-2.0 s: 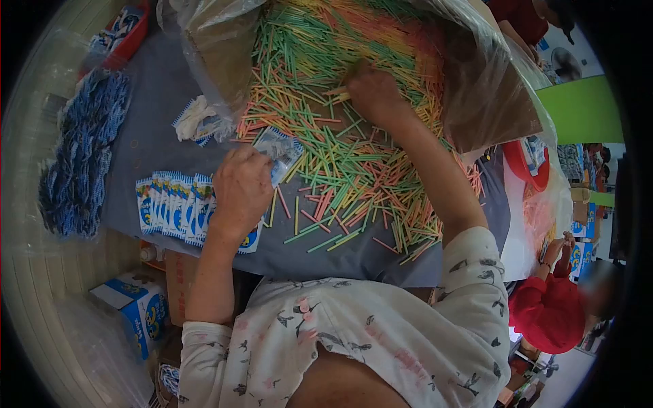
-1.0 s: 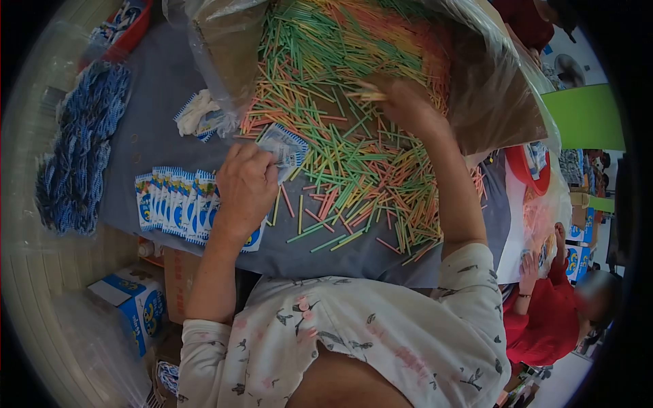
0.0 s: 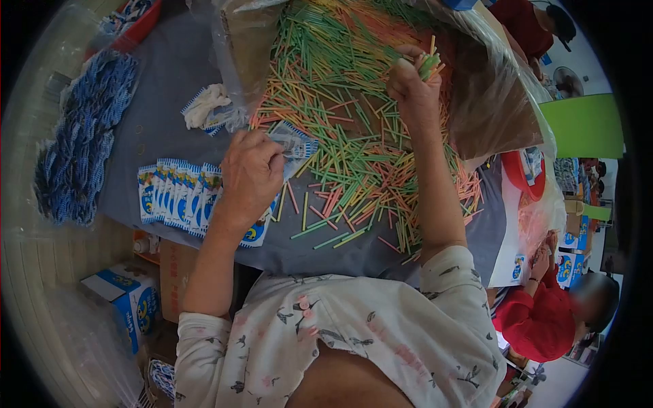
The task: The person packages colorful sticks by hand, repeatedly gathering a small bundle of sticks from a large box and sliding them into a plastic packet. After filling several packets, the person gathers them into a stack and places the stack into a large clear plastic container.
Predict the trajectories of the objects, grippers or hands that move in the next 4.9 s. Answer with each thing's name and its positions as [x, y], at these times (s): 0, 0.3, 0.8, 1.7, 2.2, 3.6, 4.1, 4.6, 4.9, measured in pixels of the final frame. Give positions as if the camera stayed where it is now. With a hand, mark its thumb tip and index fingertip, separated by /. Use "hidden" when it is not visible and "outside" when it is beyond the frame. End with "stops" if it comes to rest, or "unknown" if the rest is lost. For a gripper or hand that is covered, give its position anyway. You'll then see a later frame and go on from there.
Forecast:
blue and white plastic packet: [289, 147] [287, 147] [303, 135] [362, 125] [356, 134] hidden [226, 202] stops
blue and white plastic packet: hidden hidden hidden [279, 149] [279, 149] [279, 149] [291, 144] stops
bundle of colorful sticks: [428, 65] [385, 87] [404, 86] [400, 100] hidden hidden hidden hidden hidden
bundle of colorful sticks: hidden hidden hidden hidden hidden [344, 43] [369, 94] [368, 87] [379, 93]
left hand: [278, 158]/[279, 154] [277, 163]/[275, 159] [292, 151]/[289, 142] [361, 137]/[361, 122] [362, 144]/[360, 123] [259, 185]/[252, 158] [289, 161]/[286, 156] [280, 161]/[279, 151] [285, 164]/[281, 159]
right hand: [404, 58]/[395, 56] [350, 81]/[347, 85] [396, 67]/[366, 54] [375, 93]/[345, 102] [368, 93]/[330, 102] [355, 62]/[357, 39] [351, 97]/[356, 77] [359, 85]/[362, 86] [354, 95]/[347, 90]

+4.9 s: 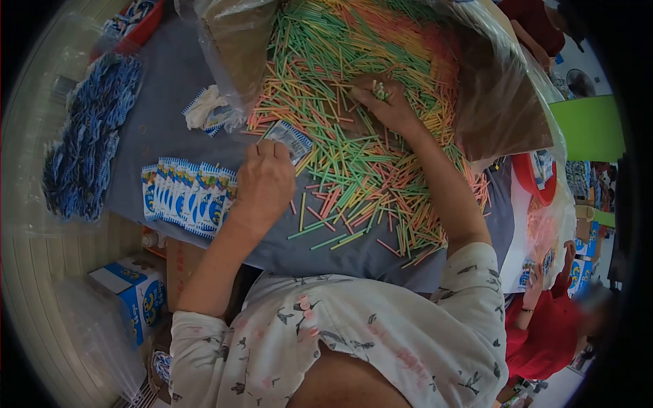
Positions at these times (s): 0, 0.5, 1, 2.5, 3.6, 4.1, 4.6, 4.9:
blue and white plastic packet: [287, 144] [283, 151] [328, 120] [301, 187] [224, 205] stops
bundle of colorful sticks: [380, 91] [375, 96] [407, 90] hidden hidden hidden hidden hidden
bundle of colorful sticks: hidden hidden hidden hidden hidden hidden [379, 40] [371, 77]
left hand: [282, 164]/[277, 160] [275, 169]/[270, 174] [319, 135]/[311, 132] [311, 191]/[313, 182] [286, 174]/[280, 155] [284, 174]/[283, 157] [287, 177]/[284, 164] [293, 172]/[291, 167]
right hand: [353, 93]/[347, 88] [347, 102]/[348, 92] [428, 67]/[345, 74] [304, 206]/[263, 161] [340, 54]/[346, 47] [346, 49]/[351, 37] [356, 48]/[355, 57] [348, 82]/[352, 89]

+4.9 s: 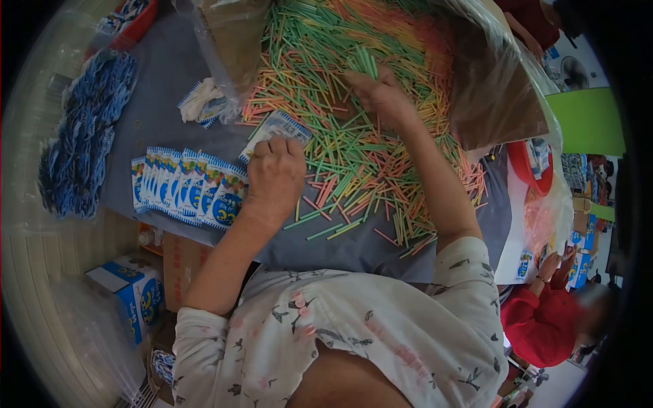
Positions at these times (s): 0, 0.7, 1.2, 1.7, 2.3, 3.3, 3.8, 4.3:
blue and white plastic packet: [278, 136] [280, 134] [282, 137] [284, 138] [284, 138] [306, 120] [323, 121] [314, 134]
bundle of colorful sticks: [364, 65] [393, 84] [370, 93] [356, 96] [341, 95] [351, 78] [354, 84] hidden
left hand: [288, 162]/[286, 156] [280, 149]/[276, 146] [278, 149]/[272, 154] [281, 162]/[273, 156] [275, 149]/[269, 145] [299, 138]/[291, 130] [320, 138]/[315, 126] [324, 141]/[326, 131]
right hand: [342, 71]/[346, 78] [363, 79]/[345, 74] [348, 78]/[310, 88] [336, 82]/[295, 102] [323, 76]/[271, 95] [346, 56]/[277, 81] [309, 93]/[282, 90] [316, 116]/[283, 113]

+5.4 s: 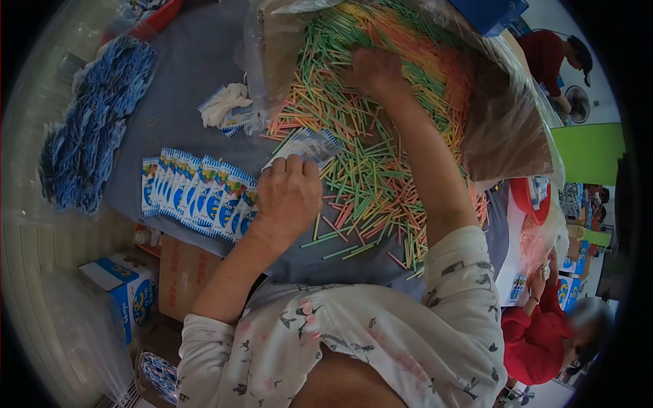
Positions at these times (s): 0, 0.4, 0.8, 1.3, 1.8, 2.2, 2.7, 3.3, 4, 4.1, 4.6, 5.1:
stack of filled blue packets: [200, 193] [200, 193] [200, 193] [200, 193] [200, 193] [200, 193] [200, 193] [200, 193] [190, 194] [190, 194] [182, 193] [162, 215]
blue and white plastic packet: [304, 152] [308, 155] [314, 156] [359, 142] [363, 144] [382, 122] [357, 152] [261, 215] hidden hidden hidden hidden
bundle of colorful sticks: hidden [391, 61] [386, 115] [430, 115] [422, 122] [423, 104] [368, 149] hidden hidden hidden hidden hidden
left hand: [308, 183]/[305, 179] [304, 180]/[302, 179] [305, 176]/[304, 173] [347, 155]/[343, 145] [352, 158]/[349, 145] [375, 138]/[373, 127] [358, 163]/[361, 145] [250, 230]/[238, 214] [176, 186]/[158, 185] [180, 188]/[160, 175] [177, 207]/[164, 162] [162, 248]/[108, 193]
right hand: [356, 69]/[357, 65] [362, 60]/[361, 56] [365, 108]/[360, 104] [435, 86]/[382, 106] [414, 99]/[364, 116] [428, 84]/[372, 86] [418, 95]/[423, 70] [280, 244]/[271, 225] [226, 223]/[233, 205] [225, 220]/[231, 204] [212, 214]/[211, 176] [192, 243]/[173, 178]

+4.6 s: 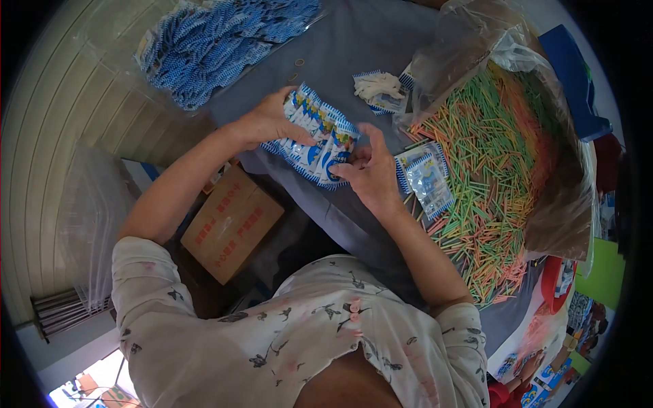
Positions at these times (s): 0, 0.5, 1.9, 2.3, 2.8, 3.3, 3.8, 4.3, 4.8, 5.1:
stack of filled blue packets: [314, 138] [320, 143] [317, 139] [321, 143] [293, 78] outside outside outside outside outside
left hand: [315, 145]/[306, 102] [302, 171]/[272, 88] [309, 175]/[264, 100] [309, 160]/[285, 102] [272, 98]/[271, 66] [234, 2]/outside outside outside outside outside
right hand: [336, 170]/[353, 137] [342, 181]/[353, 117] [342, 172]/[337, 88] [342, 162]/[318, 102] [311, 88]/[284, 46] outside outside outside outside outside

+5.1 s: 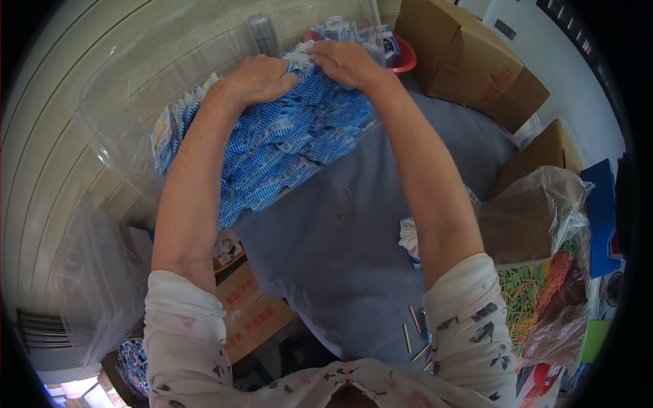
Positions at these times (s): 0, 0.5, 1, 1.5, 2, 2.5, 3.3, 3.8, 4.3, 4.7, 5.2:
stack of filled blue packets: [304, 65] [322, 59] [322, 59] hidden hidden hidden hidden hidden hidden hidden hidden
blue and white plastic packet: [444, 326] [444, 326] [444, 326] [444, 326] [444, 338] [446, 331] [457, 298] [453, 307] [448, 315] [486, 310] [491, 315]
bundle of colorful sticks: hidden hidden hidden hidden hidden hidden hidden hidden [567, 296] [546, 339] [533, 350]
left hand: [293, 80]/[281, 78] [302, 79]/[266, 37] [245, 105]/[209, 80] [429, 237]/[429, 226] [447, 350]/[468, 342] [449, 344]/[457, 340] [444, 338]/[443, 329] [448, 333]/[445, 324] [443, 329]/[443, 327] [486, 331]/[486, 325] [494, 337]/[493, 333]
right hand: [315, 57]/[306, 49] [344, 193]/[327, 170] [433, 355]/[433, 342] [468, 370]/[474, 360] [542, 270]/[544, 259] [544, 278]/[544, 269] [537, 290]/[544, 277] [519, 277]/[527, 260] [570, 283]/[561, 271] [566, 327]/[543, 316] [535, 344]/[519, 326]

